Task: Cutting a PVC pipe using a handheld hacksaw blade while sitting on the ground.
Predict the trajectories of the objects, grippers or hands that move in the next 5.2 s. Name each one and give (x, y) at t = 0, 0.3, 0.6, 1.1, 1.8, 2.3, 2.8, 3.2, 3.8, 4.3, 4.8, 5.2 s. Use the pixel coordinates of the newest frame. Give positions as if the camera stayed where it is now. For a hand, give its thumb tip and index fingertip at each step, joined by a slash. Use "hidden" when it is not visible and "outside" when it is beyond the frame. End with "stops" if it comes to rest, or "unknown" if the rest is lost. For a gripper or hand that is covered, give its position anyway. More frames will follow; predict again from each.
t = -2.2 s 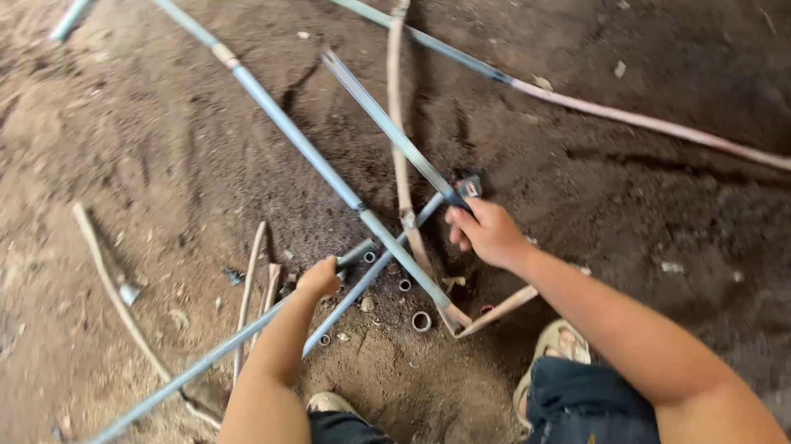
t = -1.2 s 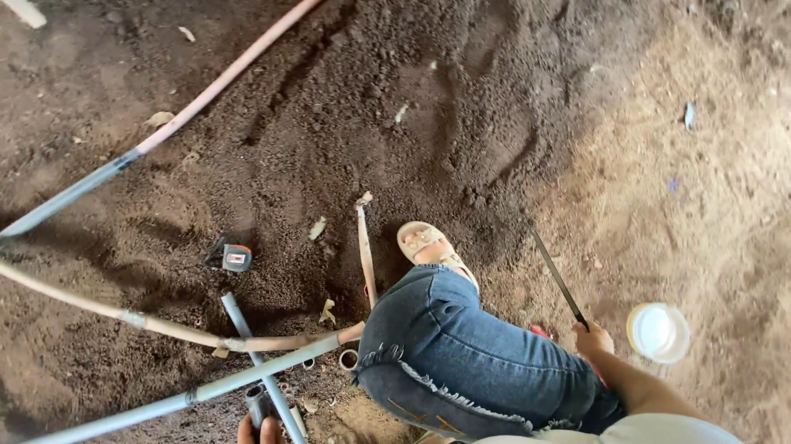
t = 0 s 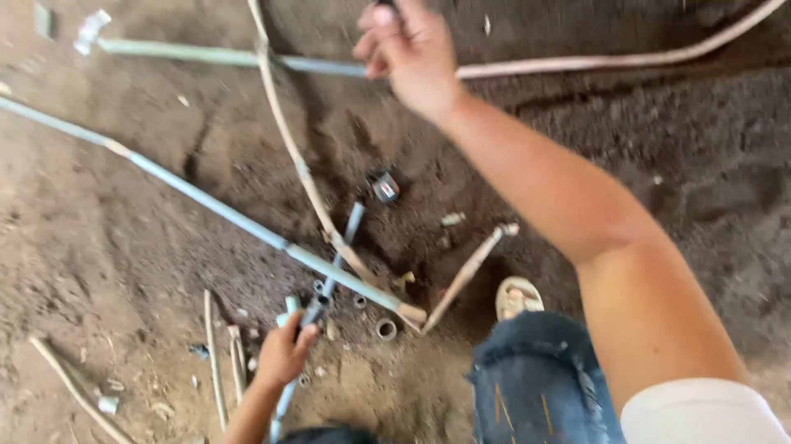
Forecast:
hacksaw blade with black grip: (387, 5) (298, 51) (302, 90) hidden hidden (234, 152) (266, 185) (199, 296) (358, 335) (372, 354) (386, 361) (350, 341)
blue-grey PVC pipe with dark end: (309, 316) (223, 428) outside (209, 335) outside outside (261, 326) (289, 371) outside outside stops
left hand: (312, 324)/(308, 317) (307, 330)/(299, 319) (283, 326)/(269, 314) (226, 340)/(213, 326) (321, 310)/(301, 299) (332, 295)/(322, 303) (270, 325)/(271, 330) (302, 379)/(300, 377) (359, 364)/(356, 365) stops
right hand: (381, 20)/(369, 20) (297, 67)/(287, 75) (302, 103)/(291, 99) unknown

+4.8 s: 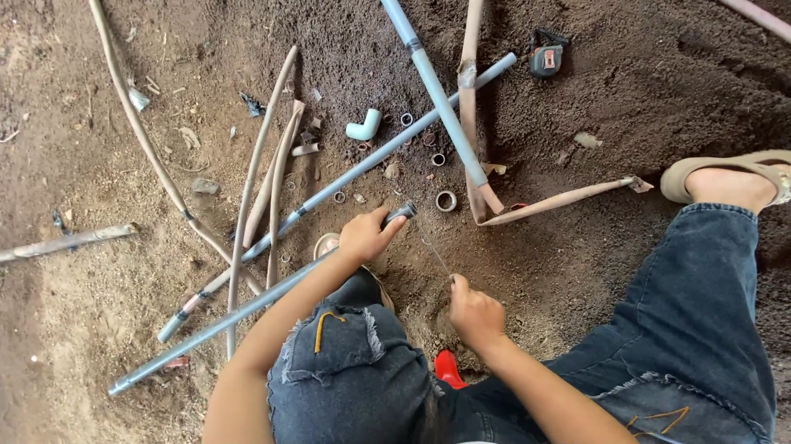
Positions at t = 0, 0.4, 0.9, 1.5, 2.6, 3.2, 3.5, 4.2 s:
hacksaw blade with black grip: (425, 239) (404, 201) (407, 208) (418, 227) (399, 201) (392, 187) (425, 236) (418, 228)
right hand: (456, 285)/(457, 275) (439, 260)/(438, 249) (440, 269)/(442, 260) (448, 279)/(449, 274) (437, 259)/(436, 255) (432, 252)/(429, 246) (466, 293)/(465, 281) (451, 280)/(455, 271)

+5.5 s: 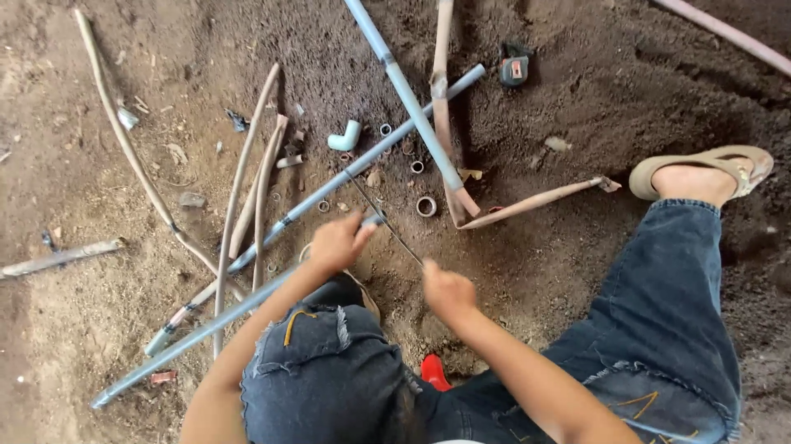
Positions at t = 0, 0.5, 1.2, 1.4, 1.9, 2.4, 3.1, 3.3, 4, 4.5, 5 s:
hacksaw blade with black grip: (389, 226) (409, 261) (404, 247) (363, 200) (398, 233) (422, 264) (389, 236) (364, 202) (393, 242) (374, 220) (370, 207)
blue-grey PVC pipe with dark end: (237, 312) (231, 319) (230, 318) (230, 323) (232, 319) (228, 318) (225, 326) (230, 326) (229, 327) (233, 330) (241, 334)
left hand: (372, 225)/(358, 227) (367, 230)/(352, 233) (366, 227)/(353, 228) (370, 230)/(356, 227) (375, 232)/(361, 230) (367, 225)/(351, 228) (372, 238)/(363, 233) (375, 240)/(366, 234) (370, 236)/(360, 233) (376, 241)/(365, 240) (389, 252)/(381, 243)
right hand: (429, 274)/(429, 268) (446, 304)/(444, 291) (441, 289)/(441, 283) (398, 243)/(399, 238) (427, 282)/(430, 271) (454, 299)/(459, 291) (423, 279)/(424, 269) (401, 255)/(401, 250) (428, 292)/(429, 283) (413, 269)/(411, 263) (407, 256)/(407, 253)

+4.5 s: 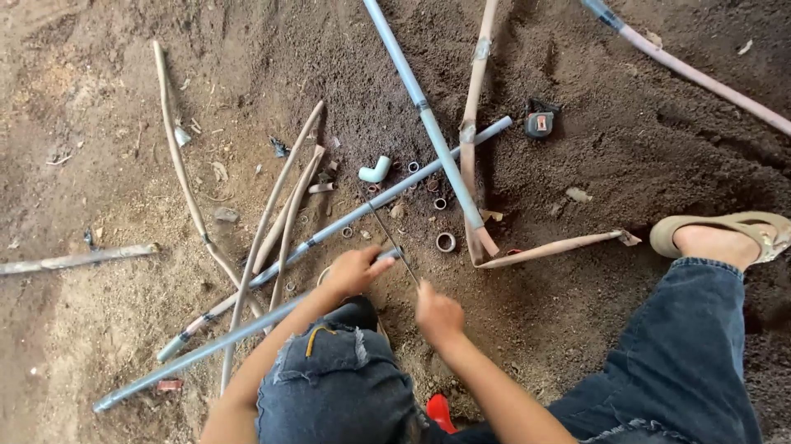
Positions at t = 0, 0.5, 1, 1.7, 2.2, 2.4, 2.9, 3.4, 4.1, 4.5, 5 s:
hacksaw blade with black grip: (393, 242) (391, 229) (401, 243) (392, 227) (399, 237) (398, 238) (380, 214) (382, 221) (389, 244) (379, 235) (409, 264)
blue-grey PVC pipe with dark end: (247, 331) (254, 335) (255, 324) (256, 328) (253, 319) (251, 318) (251, 321) (254, 335) (248, 330) (253, 338) (254, 315)
left hand: (393, 261)/(382, 260) (405, 273)/(397, 264) (399, 262)/(386, 258) (401, 270)/(386, 262) (400, 261)/(383, 253) (392, 255)/(377, 246) (398, 261)/(381, 253) (401, 272)/(387, 267) (385, 260)/(374, 255) (400, 278)/(393, 273) (384, 245)/(370, 247)
right hand: (426, 293)/(424, 287) (421, 280)/(421, 277) (431, 294)/(432, 283) (419, 275)/(421, 270) (427, 283)/(430, 275) (428, 277)/(428, 272) (419, 270)/(419, 263) (420, 277)/(421, 270) (430, 296)/(430, 283) (422, 289)/(418, 274) (444, 318)/(441, 302)

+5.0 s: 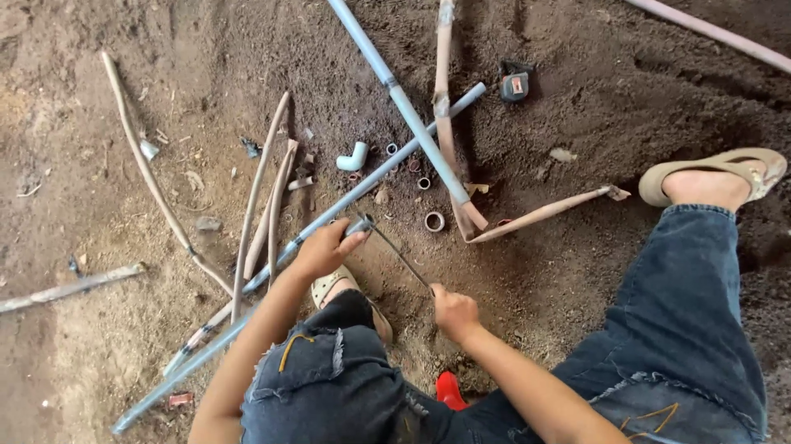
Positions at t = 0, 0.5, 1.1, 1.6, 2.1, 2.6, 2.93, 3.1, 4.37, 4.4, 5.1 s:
hacksaw blade with black grip: (395, 252) (387, 244) (464, 263) (420, 205) (397, 186) (390, 188) (392, 191) (390, 189) (402, 214) (401, 214) (391, 218)
blue-grey PVC pipe with dark end: (239, 327) (226, 354) (243, 313) (246, 333) (251, 335) (249, 338) stops
left hand: (363, 237)/(350, 240) (386, 259)/(374, 260) (357, 231)/(344, 227) (376, 254)/(375, 241) (384, 270)/(382, 243) (384, 271)/(383, 248) (385, 277)/(381, 249) (386, 276)/(382, 250) (381, 263)/(374, 242) (382, 263)/(373, 242) (375, 249)/(378, 235)
right hand: (438, 301)/(433, 286) (438, 288)/(431, 275) (479, 313)/(481, 308) (438, 277)/(426, 277) (399, 257)/(398, 252) (393, 258)/(390, 249) (392, 259)/(388, 248) (390, 258)/(387, 247) (419, 278)/(407, 283) (419, 279)/(407, 285) (414, 286)/(406, 294)

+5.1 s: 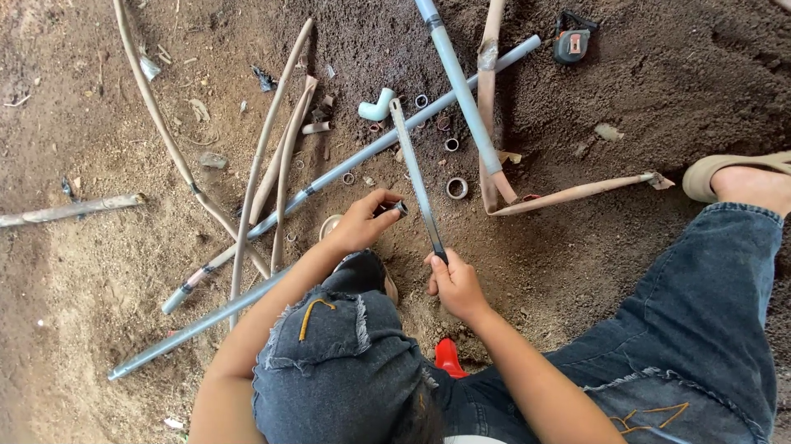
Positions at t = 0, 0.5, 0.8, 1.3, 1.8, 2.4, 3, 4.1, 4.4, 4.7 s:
hacksaw blade with black grip: (418, 183) (401, 193) (397, 206) (400, 209) (399, 208) (416, 192) (416, 194) (409, 198) (407, 202) (400, 214)
left hand: (398, 214)/(402, 199) (401, 225)/(401, 214) (402, 223)/(400, 214) (404, 224)/(399, 215) (402, 223)/(396, 215) (397, 218)/(403, 210) (398, 221)/(403, 215) (399, 207)/(399, 216) (401, 238)/(402, 217) (402, 233)/(399, 222)
right hand: (435, 258)/(425, 265) (431, 258)/(429, 255) (430, 262)/(430, 255) (436, 272)/(439, 261) (437, 271)/(439, 258) (447, 267)/(446, 258) (447, 270)/(446, 262) (443, 268)/(440, 261) stops

